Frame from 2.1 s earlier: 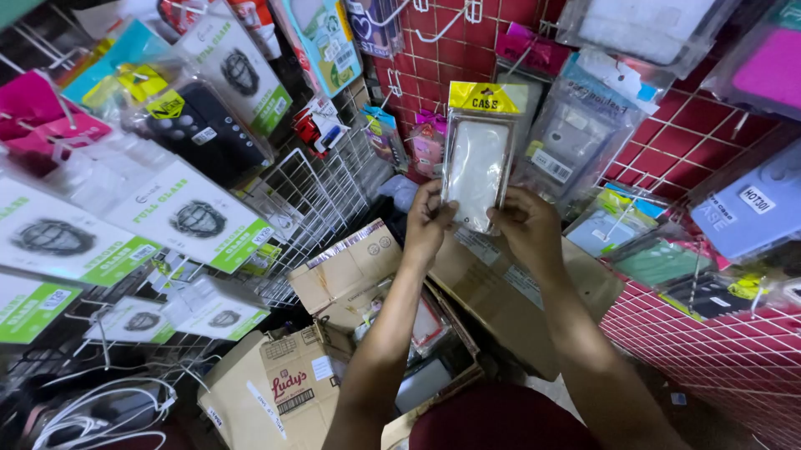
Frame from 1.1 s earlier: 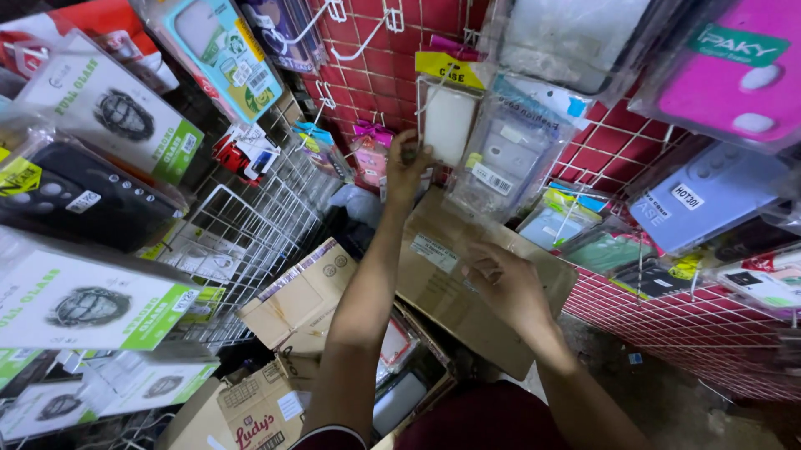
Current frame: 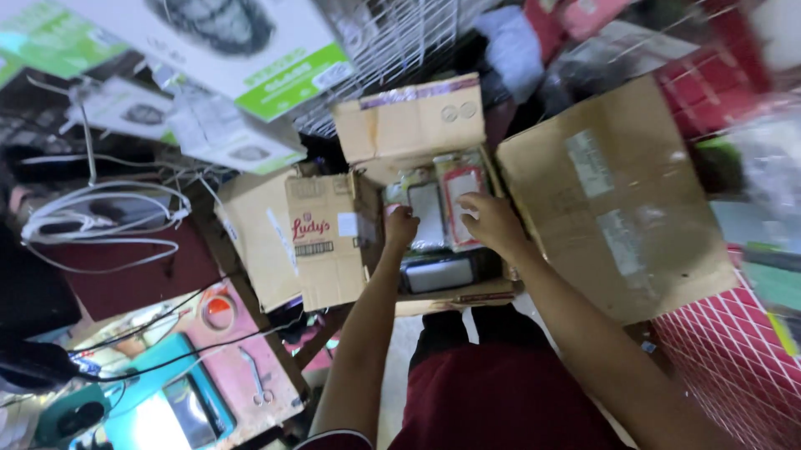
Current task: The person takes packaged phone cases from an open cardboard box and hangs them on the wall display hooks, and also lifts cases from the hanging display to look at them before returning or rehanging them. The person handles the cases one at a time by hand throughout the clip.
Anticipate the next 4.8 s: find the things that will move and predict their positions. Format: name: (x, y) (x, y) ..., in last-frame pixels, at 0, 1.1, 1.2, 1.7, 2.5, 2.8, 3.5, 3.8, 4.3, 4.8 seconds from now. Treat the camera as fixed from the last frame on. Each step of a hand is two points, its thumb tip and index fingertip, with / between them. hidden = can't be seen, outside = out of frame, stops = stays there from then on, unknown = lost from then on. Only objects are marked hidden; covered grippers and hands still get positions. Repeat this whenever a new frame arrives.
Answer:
dark phone case with pink stickers: (425, 212) (396, 191) (404, 191) (490, 208) (612, 272) (636, 266) (760, 120) (782, 98) (769, 61) (719, 134)
left hand: (418, 217)/(410, 208) (395, 217)/(383, 210) (400, 221)/(390, 211) (455, 259)/(449, 228) (545, 273)/(587, 239) (566, 270)/(592, 226) (622, 148)/(636, 101) (636, 128)/(653, 87) (634, 91)/(656, 44) (582, 157)/(594, 114)
right hand: (460, 217)/(459, 200) (436, 225)/(442, 206) (436, 232)/(437, 206) (513, 271)/(516, 228) (529, 390)/(555, 374) (551, 386)/(602, 363) (673, 205)/(704, 174) (684, 184)/(715, 153) (686, 212)/(737, 171) (645, 204)/(677, 166)

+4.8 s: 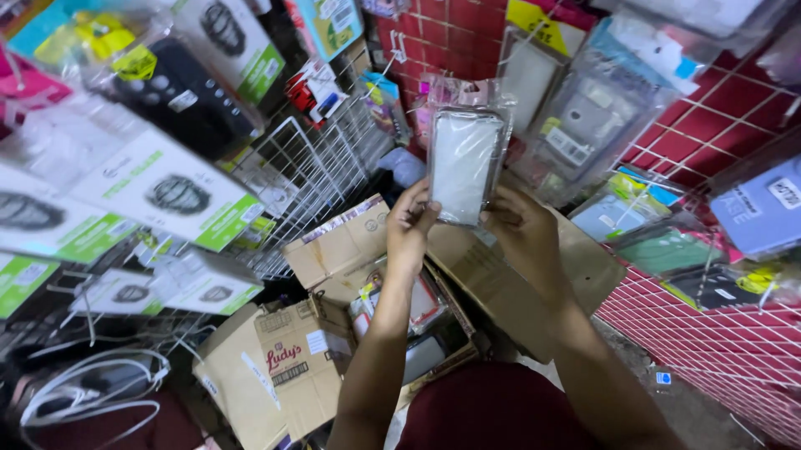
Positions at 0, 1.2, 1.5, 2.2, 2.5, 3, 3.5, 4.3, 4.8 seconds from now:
dark phone case with pink stickers: (463, 162) (473, 127) (474, 123) (508, 66) (517, 66) (545, 213) stops
black patterned phone case with red NEW tag: hidden hidden hidden hidden hidden hidden (401, 309) (381, 299) (358, 274)
left hand: (438, 205)/(431, 178) (447, 169)/(439, 143) (449, 166)/(440, 139) (477, 100)/(476, 71) (494, 98)/(491, 71) (441, 155)/(440, 139) (383, 311)/(384, 304) (385, 315)/(374, 313) (365, 299)/(352, 298)
right hand: (484, 217)/(490, 188) (491, 174)/(500, 150) (492, 170)/(501, 146) (500, 201)/(515, 162) (510, 201)/(525, 170) (472, 217)/(477, 187) (410, 280)/(405, 264) (401, 299)/(396, 286) (394, 289)/(393, 270)

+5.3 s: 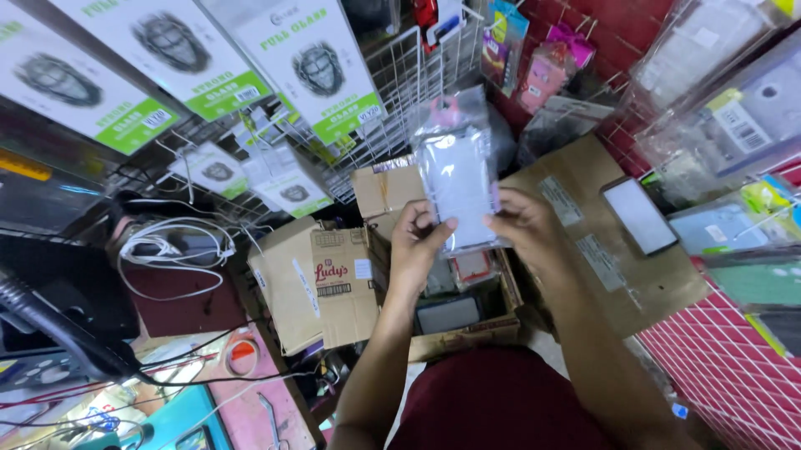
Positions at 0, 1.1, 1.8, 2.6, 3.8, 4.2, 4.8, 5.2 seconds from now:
black patterned phone case with red NEW tag: (458, 185) (510, 168) (655, 154) (734, 138) hidden hidden hidden hidden
red-edged phone case in clear bag: (472, 265) (472, 265) (472, 265) (472, 265) (472, 265) (453, 222) (455, 238) (453, 223)
left hand: (451, 222)/(440, 209) (526, 191)/(549, 188) (607, 176)/(605, 158) (701, 146)/(697, 134) (440, 251)/(438, 249) (448, 241)/(440, 240) (446, 250)/(444, 252) (440, 232)/(438, 232)
right hand: (486, 220)/(484, 195) (494, 265)/(533, 213) (664, 212)/(681, 199) (741, 185)/(756, 171) (452, 250)/(448, 236) (454, 243)/(453, 232) (466, 248)/(469, 229) (470, 234)/(470, 221)

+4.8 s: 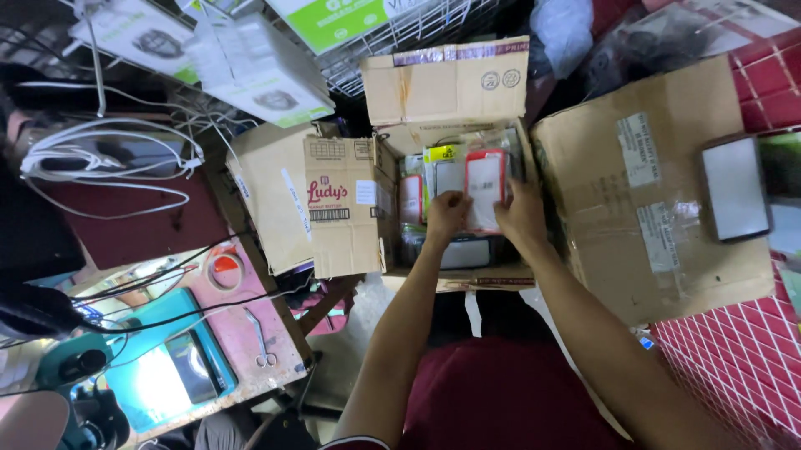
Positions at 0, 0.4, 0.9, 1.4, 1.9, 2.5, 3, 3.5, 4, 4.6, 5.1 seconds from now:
red-edged phone case in clear bag: (484, 188) (491, 175) (576, 178) (669, 198) (705, 211) outside outside outside outside stops
left hand: (469, 198)/(466, 198) (473, 185)/(469, 183) (539, 233)/(533, 185) (610, 277)/(606, 195) (638, 291)/(651, 210) outside outside outside (624, 166)/(631, 146) (472, 210)/(463, 203) (472, 203)/(461, 192)
right hand: (496, 204)/(505, 180) (507, 192)/(510, 173) (586, 212)/(596, 183) (653, 292)/(697, 219) (682, 291)/(724, 244) outside outside outside (674, 236)/(691, 218) (508, 224)/(507, 191) (494, 211)/(505, 174)

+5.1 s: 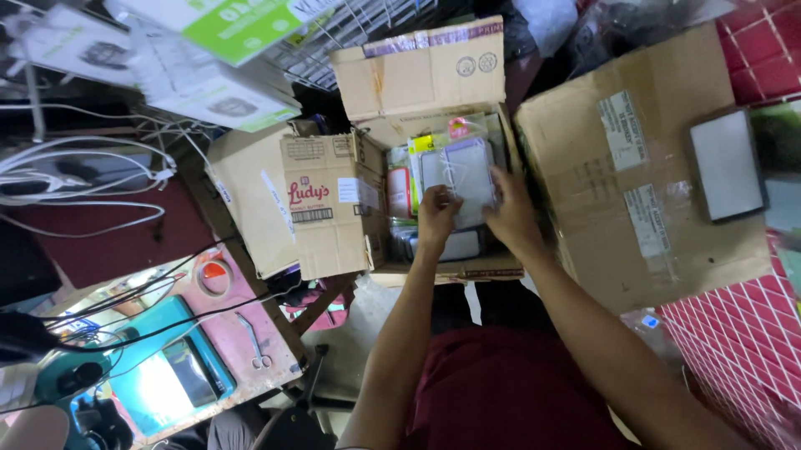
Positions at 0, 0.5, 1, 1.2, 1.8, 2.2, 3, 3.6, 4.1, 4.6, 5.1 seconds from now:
lavender-edged phone case with red tag: (468, 179) (521, 173) (765, 215) outside outside outside outside stops
black-edged phone case with green tag: hidden hidden hidden hidden hidden hidden hidden (494, 198) (475, 188) (474, 181) (567, 161)
left hand: (460, 199)/(449, 188) (505, 224)/(503, 199) (667, 260)/(680, 231) (774, 287)/(795, 245) outside outside outside (480, 188)/(481, 176) (467, 203)/(450, 193) (461, 198)/(455, 192) (537, 223)/(529, 188)
right hand: (484, 207)/(492, 168) (525, 220)/(523, 200) (704, 277)/(719, 250) outside outside outside outside (532, 218)/(541, 192) (496, 230)/(492, 219) (486, 216)/(512, 171) (572, 224)/(577, 205)

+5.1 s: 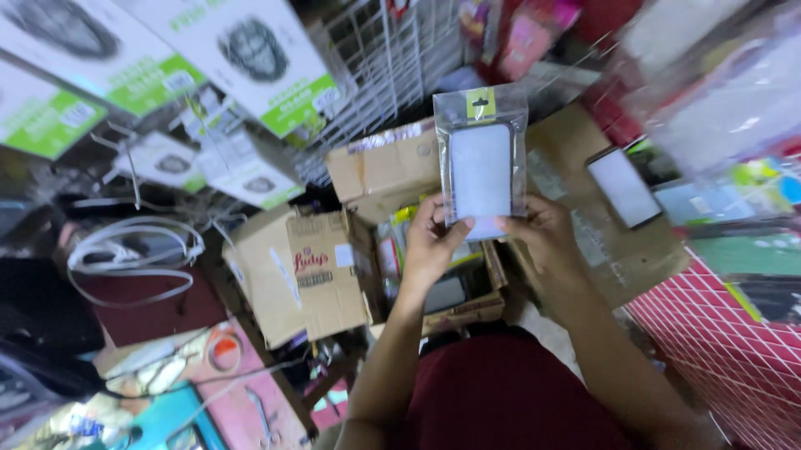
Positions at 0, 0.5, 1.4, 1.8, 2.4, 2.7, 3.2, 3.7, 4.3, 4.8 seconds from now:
black-edged phone case with green tag: (481, 175) (543, 166) outside hidden hidden hidden hidden hidden hidden hidden
left hand: (469, 221)/(458, 197) (522, 220)/(514, 193) outside unknown
right hand: (500, 222)/(500, 208) (556, 225)/(559, 205) outside unknown

